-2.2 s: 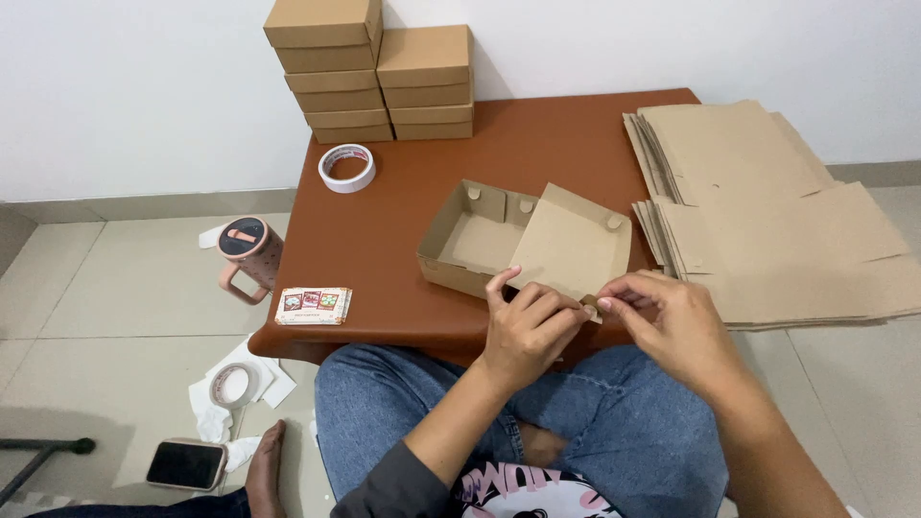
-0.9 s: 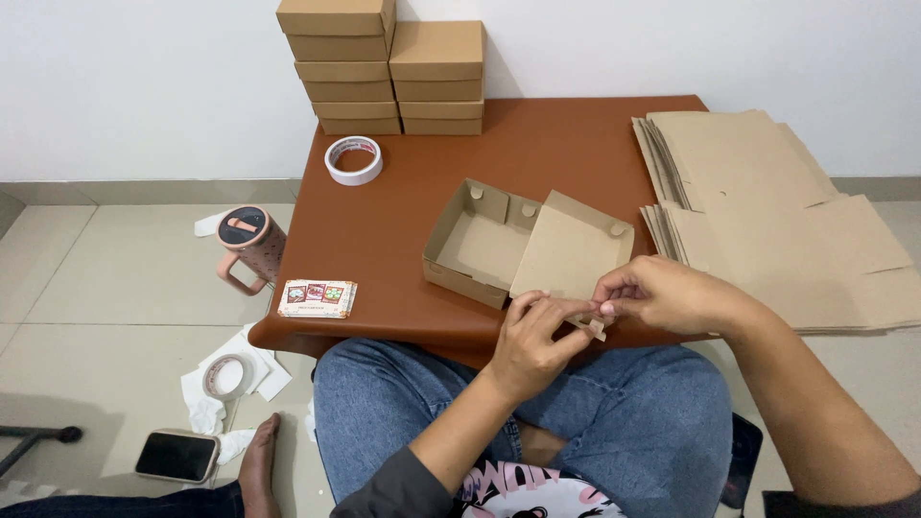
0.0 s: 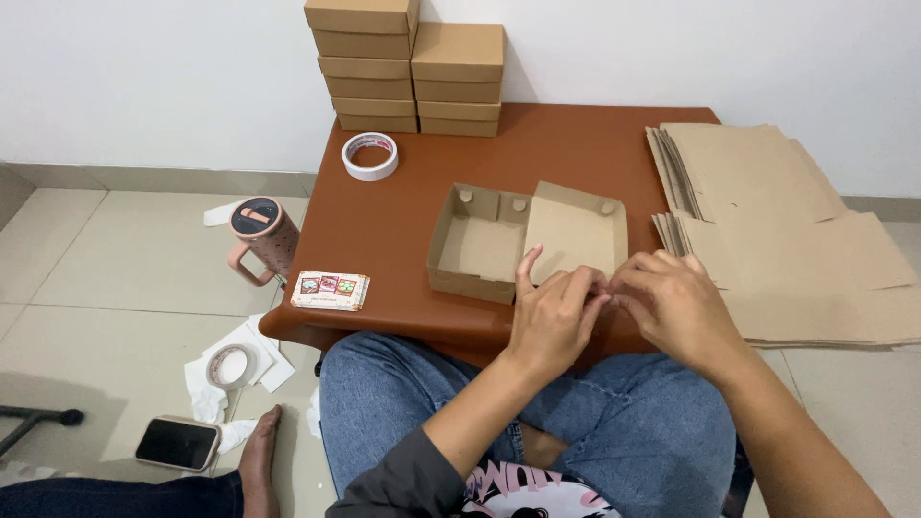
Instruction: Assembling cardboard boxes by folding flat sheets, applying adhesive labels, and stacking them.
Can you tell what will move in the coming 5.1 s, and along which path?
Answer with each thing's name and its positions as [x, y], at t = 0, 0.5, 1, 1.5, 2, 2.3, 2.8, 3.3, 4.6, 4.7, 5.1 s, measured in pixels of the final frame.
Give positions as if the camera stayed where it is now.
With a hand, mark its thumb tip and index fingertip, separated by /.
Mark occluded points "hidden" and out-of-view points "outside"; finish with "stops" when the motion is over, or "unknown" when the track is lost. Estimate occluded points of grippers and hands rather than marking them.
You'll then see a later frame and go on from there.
brown cardboard box with hinged lid: [524, 245] [524, 269] [540, 244] [533, 242] [533, 242] [533, 242] [533, 242] [533, 242] [547, 216] [546, 210] [548, 247]
white printed label: [328, 289] [328, 289] [328, 289] [328, 289] [315, 293] [314, 289] [344, 283] [530, 254] [538, 244] stops
left hand: [604, 295]/[599, 287] [499, 321]/[504, 324] [503, 306]/[519, 299] [305, 314]/[269, 263] [305, 315]/[283, 268] [305, 315]/[283, 268] [322, 293]/[319, 288] [496, 259]/[488, 258] [481, 197]/[479, 192] [481, 199]/[477, 190] [473, 236]/[490, 204]
right hand: [626, 303]/[619, 298] [600, 281]/[590, 244] [581, 313]/[574, 300] [357, 328]/[362, 279] [323, 315]/[331, 277] [323, 313]/[329, 276] [353, 297]/[351, 269] [556, 262]/[563, 233] [605, 193]/[607, 167] [605, 197]/[612, 162] [609, 236]/[596, 211]

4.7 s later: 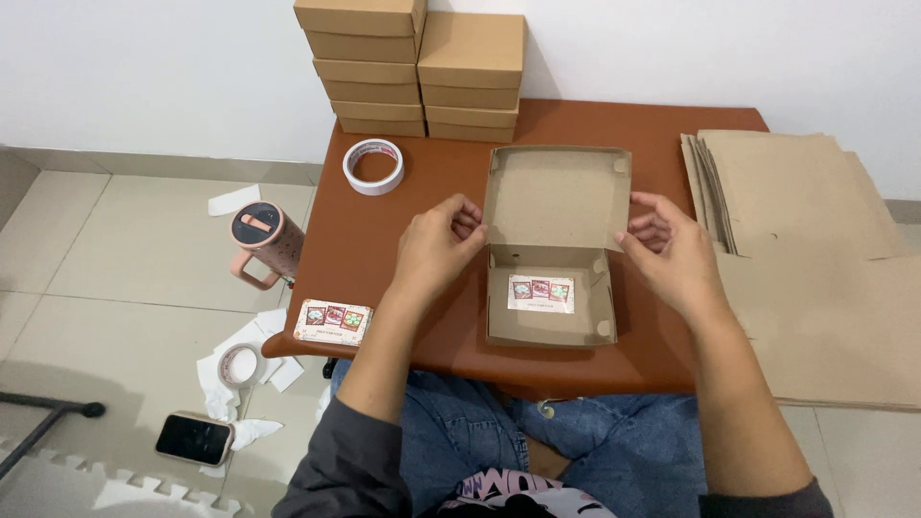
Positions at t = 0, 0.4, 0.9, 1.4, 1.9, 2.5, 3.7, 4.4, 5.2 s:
brown cardboard box with hinged lid: [554, 250] [553, 295] [545, 302] [538, 306] [538, 302] [528, 266] outside [475, 35] [475, 35]
left hand: [481, 237]/[477, 225] [470, 279]/[490, 249] [473, 359]/[493, 311] [487, 355]/[486, 325] [484, 351]/[487, 321] [482, 327]/[467, 284] [413, 32]/[413, 7] [508, 299]/[505, 263] [572, 336]/[570, 293]
right hand: [622, 242]/[634, 200] [623, 285]/[610, 259] [631, 367]/[615, 312] [602, 361]/[606, 330] [583, 366]/[599, 337] [560, 328]/[592, 286] [508, 33]/[512, 11] [533, 308]/[551, 267] [613, 355]/[612, 326]

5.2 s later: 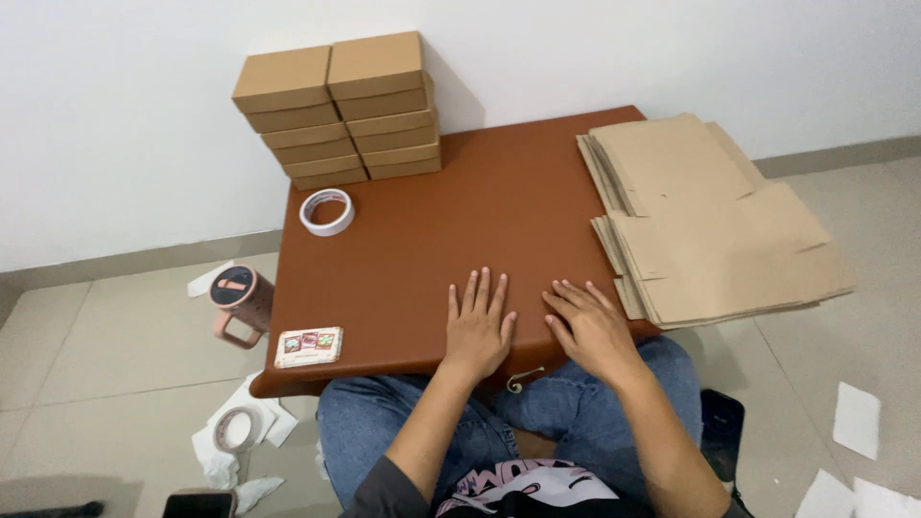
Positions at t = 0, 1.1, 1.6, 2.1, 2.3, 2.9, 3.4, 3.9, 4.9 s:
flat die-cut cardboard sheet: [715, 223] [703, 213] [559, 248] [490, 261] [487, 255] [487, 264] [486, 260] [477, 271] [477, 293]
left hand: [512, 313]/[505, 279] [635, 315]/[629, 262] [491, 345]/[459, 282] [412, 349]/[416, 345] [405, 338]/[402, 342] [406, 321]/[391, 300] [407, 321]/[408, 311] [444, 394]/[422, 325] [399, 300]/[379, 273]
right hand: [550, 320]/[545, 297] [679, 286]/[675, 271] [502, 322]/[497, 314] [531, 338]/[516, 325] [539, 321]/[537, 313] [472, 356]/[481, 309] [446, 370]/[444, 316] [528, 349]/[529, 293] [503, 308]/[500, 277]

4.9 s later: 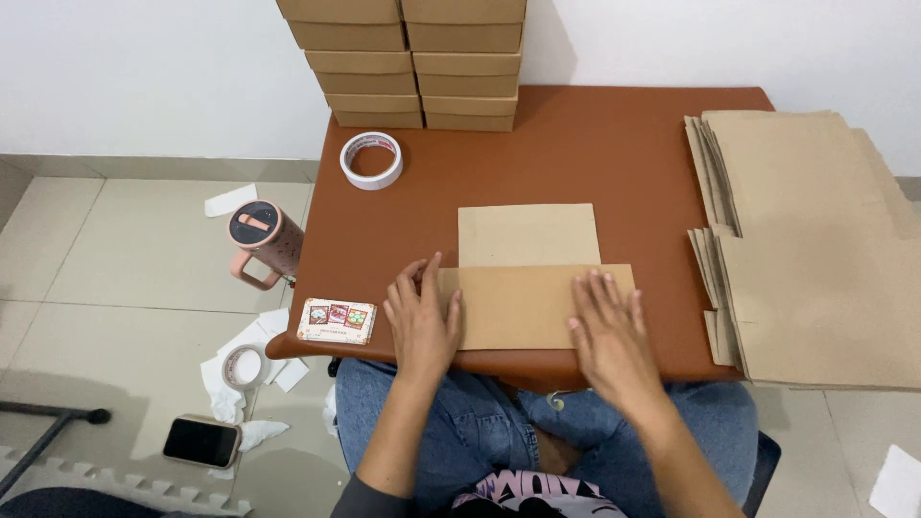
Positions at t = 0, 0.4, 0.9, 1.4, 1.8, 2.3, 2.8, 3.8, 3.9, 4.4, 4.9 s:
flat die-cut cardboard sheet: [530, 282] [537, 275] [553, 261] [552, 332] [537, 275] [549, 272] [535, 278] [558, 279] [539, 289] [530, 271] [487, 251]
left hand: [457, 293]/[439, 258] [460, 291]/[447, 257] [483, 270]/[468, 248] [479, 353]/[492, 321] [483, 290]/[467, 289] [473, 284]/[472, 262] [474, 280]/[487, 201] [476, 279]/[457, 216] [481, 278]/[470, 225] [453, 225]/[448, 224] [372, 223]/[365, 226]
right hand: [574, 323]/[576, 285] [496, 340]/[480, 298] [605, 280]/[630, 220] [602, 362]/[597, 324] [595, 289]/[618, 252] [480, 317]/[490, 266] [580, 267]/[557, 205] [509, 275]/[475, 241] [546, 278]/[510, 239] [668, 265]/[666, 230] [523, 335]/[490, 325]

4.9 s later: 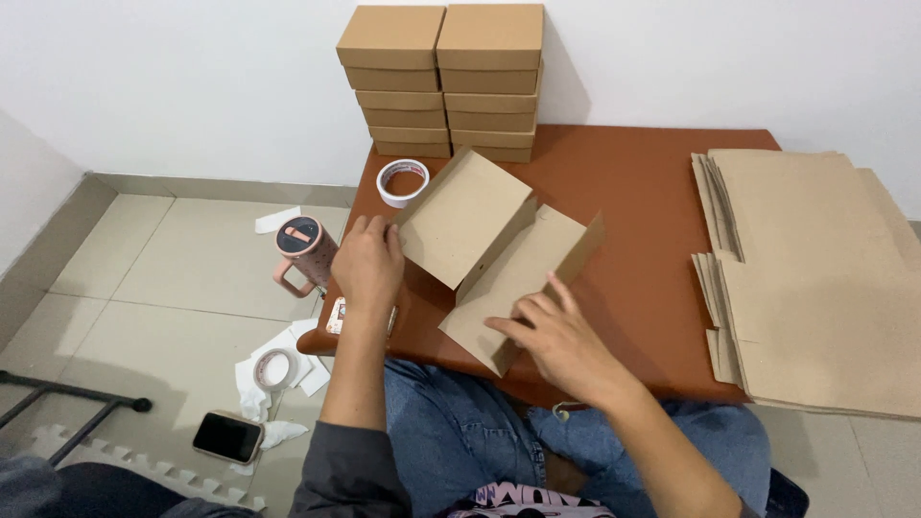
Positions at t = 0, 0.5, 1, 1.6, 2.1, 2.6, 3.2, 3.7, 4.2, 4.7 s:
flat die-cut cardboard sheet: [497, 259] [512, 261] [519, 253] [518, 259] [529, 242] [530, 245] [527, 243] [527, 244] [533, 248] [553, 289]
left hand: [394, 231]/[388, 233] [477, 292]/[487, 258] [588, 338]/[593, 303] [554, 297]/[566, 291] [555, 278]/[550, 256] [497, 292]/[497, 279] [457, 287]/[460, 288] [477, 283]/[463, 254] [470, 280]/[462, 249] [515, 317]/[475, 275]
right hand: [528, 338]/[497, 326] [624, 320]/[618, 300] [630, 324]/[611, 312] [644, 309]/[637, 288] [569, 322]/[573, 287] [525, 292]/[543, 286] [524, 290]/[532, 287] [527, 288]/[532, 289] [655, 305]/[662, 262] [584, 393]/[591, 375]

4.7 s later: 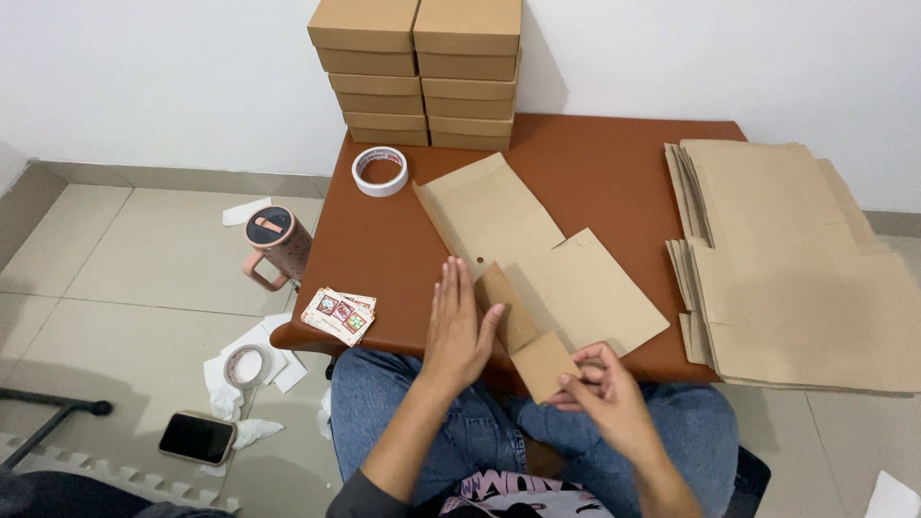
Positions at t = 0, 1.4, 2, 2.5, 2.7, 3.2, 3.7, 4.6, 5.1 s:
flat die-cut cardboard sheet: [535, 276] [520, 256] [525, 264] [526, 268] stops
left hand: [499, 304]/[459, 264] [542, 329]/[523, 276] [550, 342]/[543, 287] [549, 347]/[541, 291] [548, 346]/[541, 290] [549, 345]/[542, 291] [550, 343]/[541, 291] [514, 279]/[515, 231] [502, 287]/[497, 280]
right hand: [566, 378]/[572, 361] [588, 313]/[633, 259] [558, 327]/[558, 290] [553, 289]/[588, 242] [550, 288]/[553, 258] [561, 255]/[578, 209] [534, 223]/[539, 205] [576, 284]/[572, 241] [640, 307]/[642, 298]

